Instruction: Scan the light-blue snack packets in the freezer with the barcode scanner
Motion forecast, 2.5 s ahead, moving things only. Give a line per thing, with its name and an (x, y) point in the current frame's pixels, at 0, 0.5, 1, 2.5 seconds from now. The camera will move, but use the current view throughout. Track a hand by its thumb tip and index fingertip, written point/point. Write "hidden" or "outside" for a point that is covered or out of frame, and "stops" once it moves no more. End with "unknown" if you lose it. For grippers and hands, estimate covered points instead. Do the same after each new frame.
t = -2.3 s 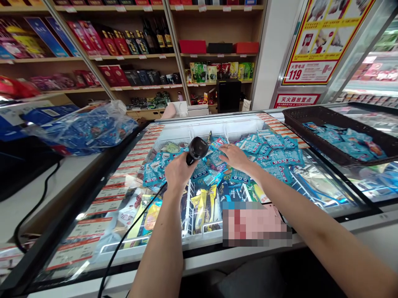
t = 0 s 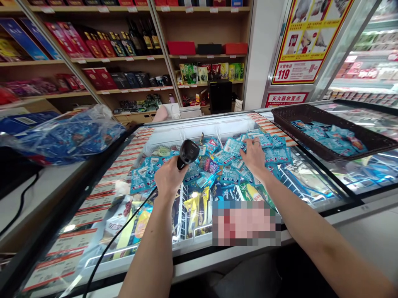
black barcode scanner: (188, 153) (181, 153) (177, 151) (208, 159)
light-blue snack packet: (204, 151) (204, 151) hidden (231, 143)
left hand: (189, 164)/(181, 160) (183, 163)/(174, 162) (179, 161)/(171, 161) (202, 170)/(198, 164)
right hand: (243, 149)/(244, 141) (228, 153)/(224, 153) unknown

